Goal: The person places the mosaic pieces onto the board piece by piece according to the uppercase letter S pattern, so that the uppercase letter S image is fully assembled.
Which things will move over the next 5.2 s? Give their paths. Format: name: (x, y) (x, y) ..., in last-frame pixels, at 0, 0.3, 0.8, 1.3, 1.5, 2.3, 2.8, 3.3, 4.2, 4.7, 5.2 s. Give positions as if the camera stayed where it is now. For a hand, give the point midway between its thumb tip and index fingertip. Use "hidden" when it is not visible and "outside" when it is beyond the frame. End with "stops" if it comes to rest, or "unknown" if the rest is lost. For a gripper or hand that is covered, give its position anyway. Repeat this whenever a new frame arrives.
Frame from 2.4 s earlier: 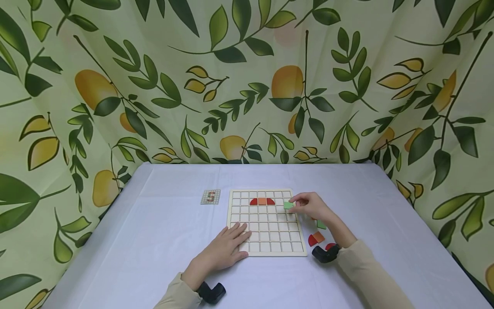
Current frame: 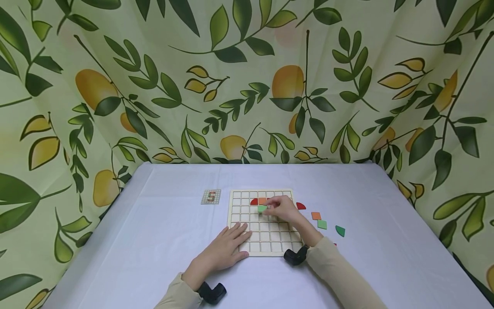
right hand: (265, 211) (263, 211) (261, 210) (258, 211) (257, 211) (257, 210) (261, 211) (271, 214) (301, 221) (318, 224) (334, 226)

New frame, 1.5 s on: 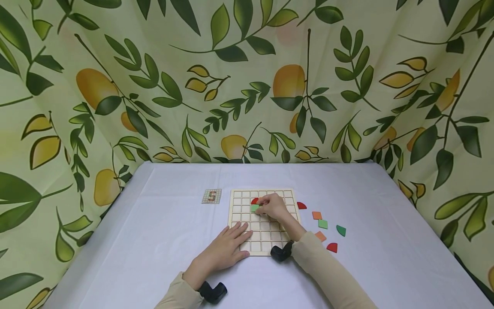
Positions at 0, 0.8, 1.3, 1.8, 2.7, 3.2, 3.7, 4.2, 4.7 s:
right hand: (258, 210) (258, 210) (261, 210) (271, 214) (302, 220) (319, 224) (334, 226) (345, 231) (349, 235)

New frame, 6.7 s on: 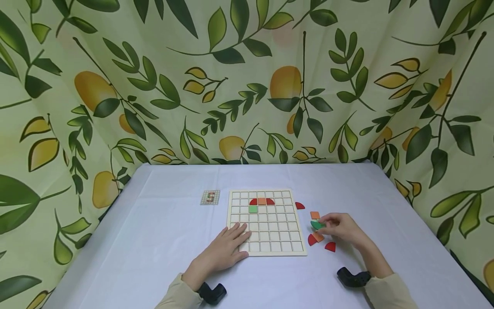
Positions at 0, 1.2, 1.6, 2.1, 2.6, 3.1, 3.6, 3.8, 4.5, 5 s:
dark green quarter-circle tile: (316, 225) (294, 222) (285, 220) (279, 219) (272, 219) (265, 218) (259, 218) (258, 217) (254, 217) (253, 217)
right hand: (322, 230) (298, 226) (290, 224) (284, 223) (277, 222) (270, 221) (263, 221) (262, 221) stops

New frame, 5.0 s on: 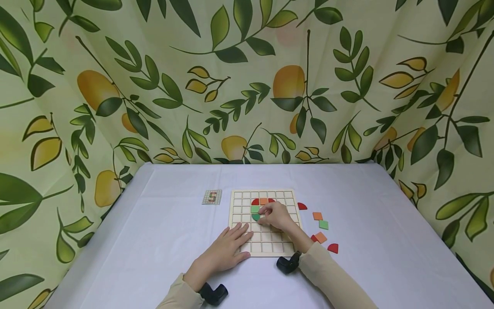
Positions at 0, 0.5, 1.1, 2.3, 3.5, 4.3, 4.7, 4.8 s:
right hand: (260, 220) (261, 220) (262, 221) (283, 224) (314, 218) (323, 218) (320, 220) (318, 221)

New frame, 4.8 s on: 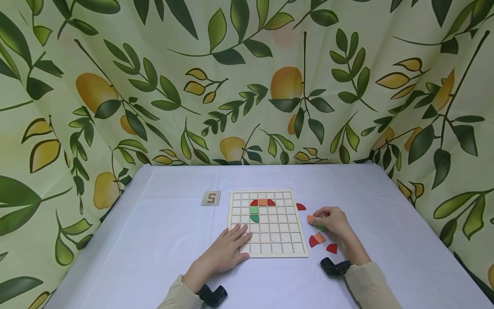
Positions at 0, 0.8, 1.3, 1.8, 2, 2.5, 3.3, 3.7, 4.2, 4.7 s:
orange square tile: (312, 219) (311, 219) (309, 218) (299, 216) (296, 215) (287, 214) (281, 215) (277, 215) (272, 216) (268, 217)
right hand: (317, 221) (318, 223) (314, 221) (305, 218) (300, 218) (292, 217) (285, 218) (282, 219) (277, 219) (273, 221)

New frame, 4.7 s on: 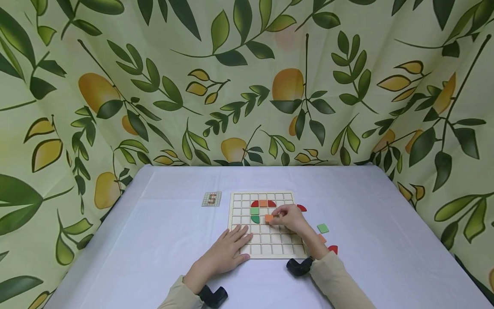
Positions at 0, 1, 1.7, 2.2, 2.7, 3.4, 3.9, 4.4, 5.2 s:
right hand: (273, 222) (268, 222) (269, 221) (273, 219) (281, 217) (294, 212) (301, 210) stops

